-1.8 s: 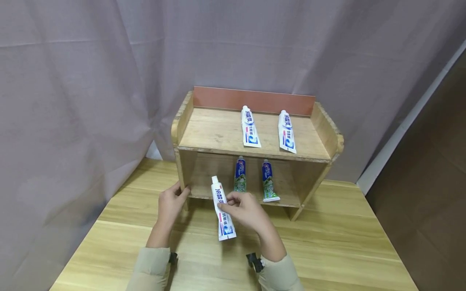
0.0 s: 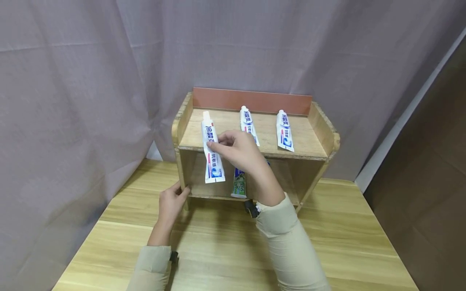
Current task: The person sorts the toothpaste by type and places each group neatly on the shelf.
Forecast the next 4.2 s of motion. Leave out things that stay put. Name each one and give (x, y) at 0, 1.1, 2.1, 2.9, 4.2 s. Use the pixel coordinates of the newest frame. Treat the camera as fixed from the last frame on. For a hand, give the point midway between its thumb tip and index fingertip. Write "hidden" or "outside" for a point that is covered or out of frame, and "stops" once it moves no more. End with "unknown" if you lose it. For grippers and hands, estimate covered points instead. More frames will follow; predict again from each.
white toothpaste tube with blue lettering: (211, 150) (208, 127) stops
right hand: (219, 145) (219, 122) (223, 128) (224, 127) (245, 166)

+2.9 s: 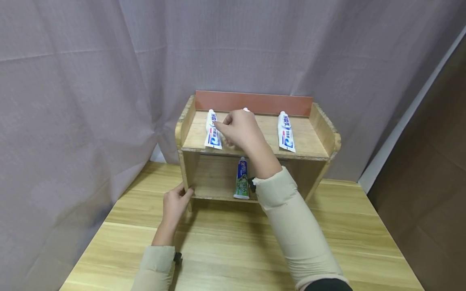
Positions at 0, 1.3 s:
right hand: (227, 129) (248, 167)

